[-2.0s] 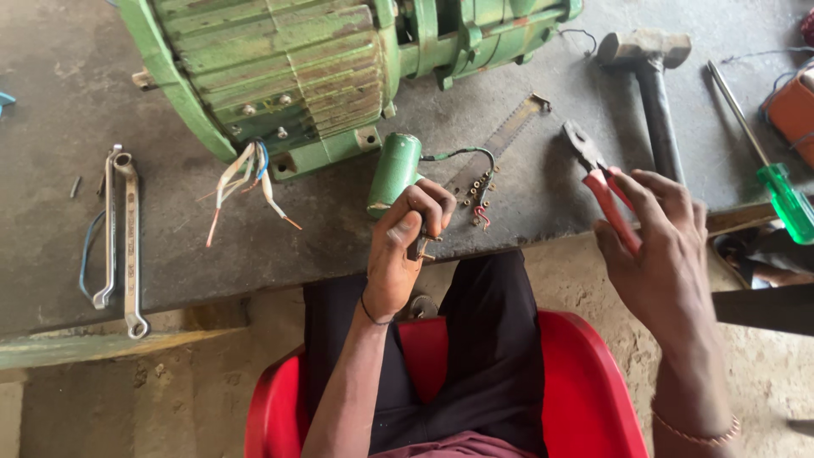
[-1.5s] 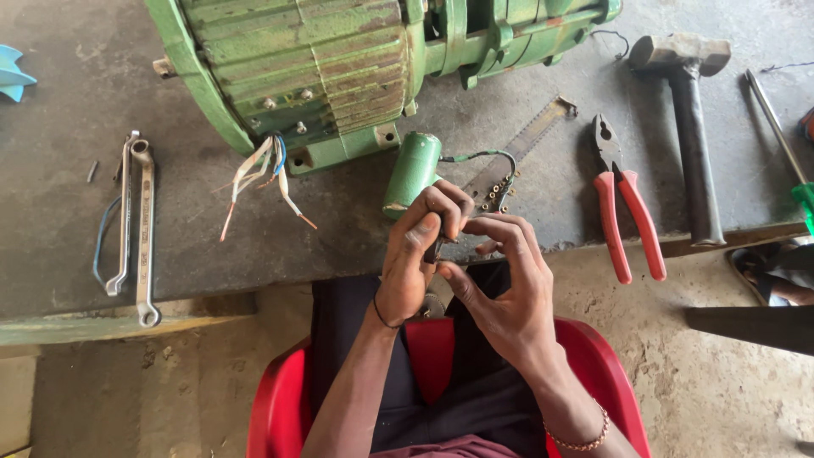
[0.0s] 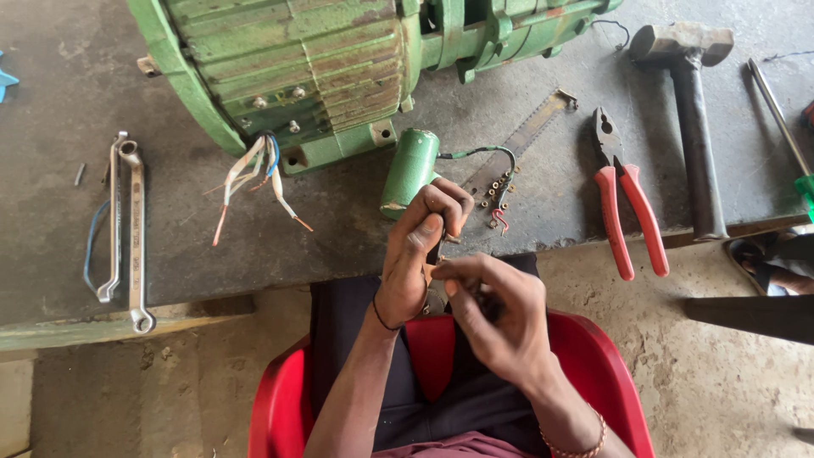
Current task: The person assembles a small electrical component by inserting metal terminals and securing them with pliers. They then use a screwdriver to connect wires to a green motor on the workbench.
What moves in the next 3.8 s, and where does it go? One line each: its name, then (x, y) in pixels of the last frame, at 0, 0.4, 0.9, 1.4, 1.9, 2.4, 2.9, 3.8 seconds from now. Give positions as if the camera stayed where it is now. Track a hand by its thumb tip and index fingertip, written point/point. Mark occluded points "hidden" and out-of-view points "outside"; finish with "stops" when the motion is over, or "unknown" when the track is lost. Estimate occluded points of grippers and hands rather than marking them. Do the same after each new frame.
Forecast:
right hand: (451, 286)/(440, 271) (467, 275)/(451, 250) (478, 279)/(453, 253) (459, 298)/(445, 271) (484, 286)/(464, 255) (482, 288)/(455, 263) (490, 282)/(463, 251) (472, 290)/(451, 267)

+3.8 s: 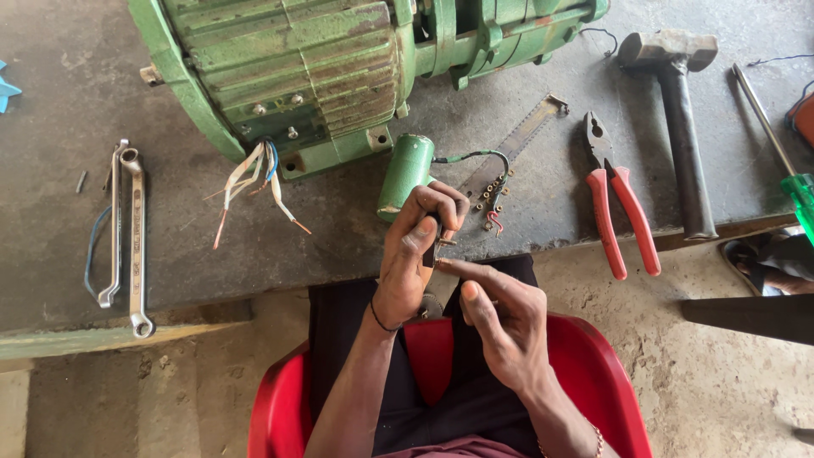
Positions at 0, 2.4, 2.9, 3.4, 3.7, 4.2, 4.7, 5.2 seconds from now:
black terminal block with brass studs: (432, 249) hidden hidden hidden hidden (444, 262) (442, 268) (437, 269)

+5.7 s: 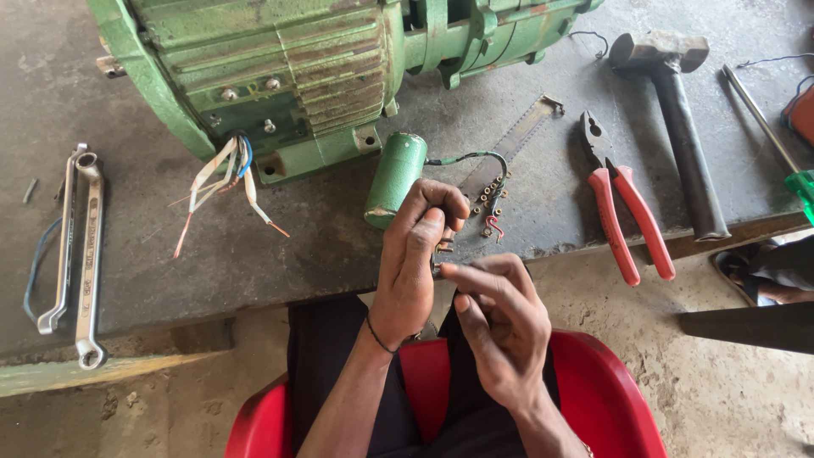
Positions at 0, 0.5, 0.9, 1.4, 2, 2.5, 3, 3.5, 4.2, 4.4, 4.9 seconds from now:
right hand: (462, 298)/(452, 268) (472, 293)/(459, 274) (462, 296)/(457, 252) (464, 290)/(453, 265) (467, 291)/(457, 265) (466, 301)/(452, 282) (468, 300)/(456, 276) (467, 305)/(455, 282) (466, 297)/(457, 260) (465, 305)/(455, 263) (469, 304)/(461, 259)

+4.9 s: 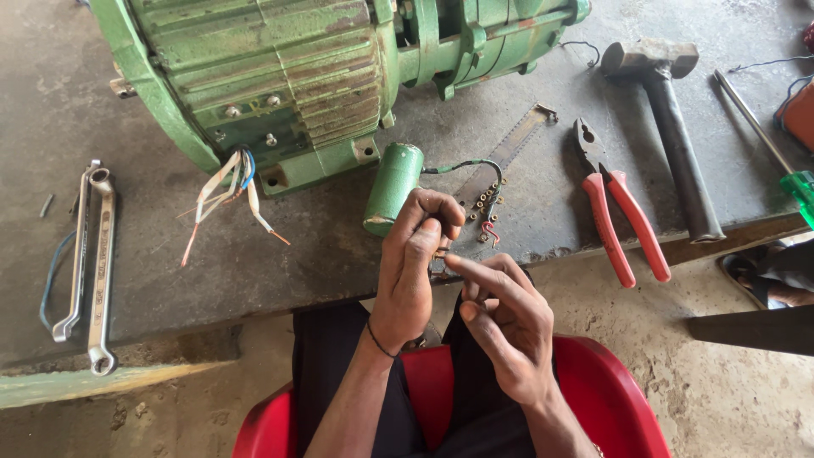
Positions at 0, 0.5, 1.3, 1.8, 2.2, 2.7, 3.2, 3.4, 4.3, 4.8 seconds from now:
black terminal block with brass studs: (435, 258) (436, 259) (439, 266) (436, 267) (435, 268) (435, 265) (431, 265) (431, 255) (381, 273) (392, 274)
left hand: (429, 225)/(457, 223) (430, 225)/(456, 223) (436, 228)/(460, 226) (433, 228)/(456, 226) (432, 229)/(456, 224) (430, 222)/(456, 221) (424, 218)/(454, 220) (421, 213)/(446, 215) (365, 231)/(397, 237) (375, 235)/(404, 238)
right hand: (466, 307)/(457, 263) (465, 305)/(456, 265) (481, 279)/(469, 269) (460, 282)/(453, 263) (454, 290)/(452, 275) (442, 289)/(441, 274) (540, 216)/(544, 203) (542, 190)/(546, 175) (554, 221)/(502, 189) (559, 194)/(530, 163)

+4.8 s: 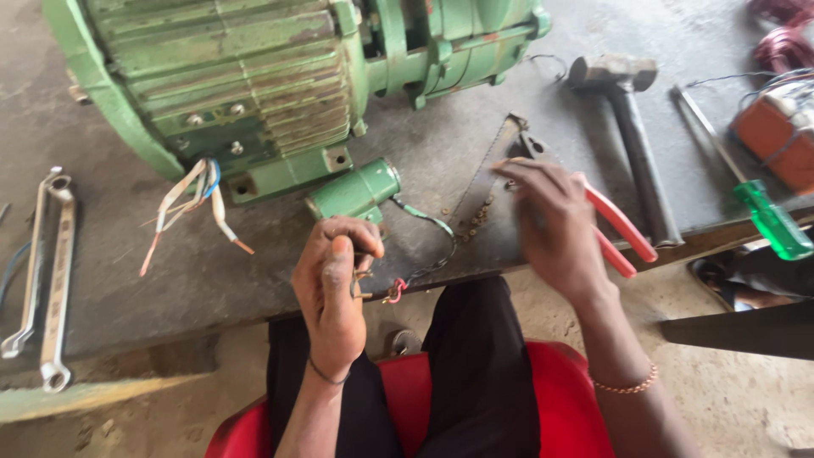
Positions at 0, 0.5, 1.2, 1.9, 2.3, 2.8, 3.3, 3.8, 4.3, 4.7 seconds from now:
black terminal block with brass studs: (357, 281) (358, 285) (366, 284) (369, 289) (373, 289) (368, 288) (352, 289) (327, 287) (323, 317) (314, 329)
hacksaw blade: (490, 170) (473, 176) (481, 177) (494, 174) (494, 121) stops
left hand: (340, 242)/(371, 245) (343, 248)/(371, 254) (353, 246)/(377, 254) (355, 251)/(377, 258) (357, 249)/(377, 257) (355, 246)/(376, 255) (336, 249)/(371, 256) (267, 245)/(340, 255) (246, 273)/(310, 291) (244, 289)/(315, 271)
right hand: (525, 201)/(496, 171) (507, 169)/(481, 151) (504, 167)/(480, 151) (510, 146)/(504, 139) (507, 175)/(502, 148) (486, 243)/(473, 206) (459, 230)/(445, 177) (463, 211)/(456, 172) (370, 344)/(368, 320) (345, 343)/(342, 322)

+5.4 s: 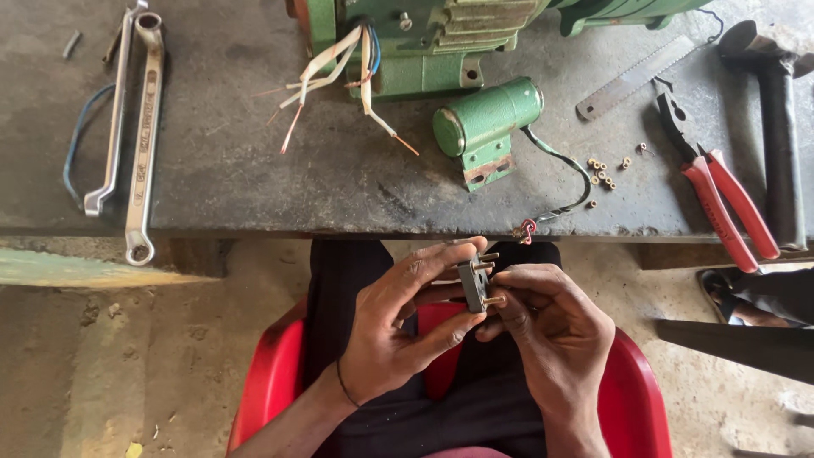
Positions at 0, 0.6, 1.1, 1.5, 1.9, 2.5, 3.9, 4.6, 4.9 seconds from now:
black terminal block with brass studs: (473, 284) (480, 306) (477, 307) (481, 311) (480, 306) (480, 305) (475, 299) (443, 270) (435, 262)
left hand: (476, 322)/(467, 246) (476, 337)/(483, 271) (472, 334)/(483, 273) (481, 339)/(488, 275) (482, 335)/(484, 269) (480, 329)/(483, 267) (470, 334)/(472, 260) (437, 305)/(427, 237) (426, 297)/(421, 237)
right hand: (499, 297)/(502, 275) (489, 312)/(496, 283) (490, 310)/(496, 286) (487, 302)/(503, 283) (491, 296)/(503, 275) (488, 297)/(502, 281) (499, 293)/(505, 262) (462, 314)/(458, 306) (408, 380)/(399, 379)

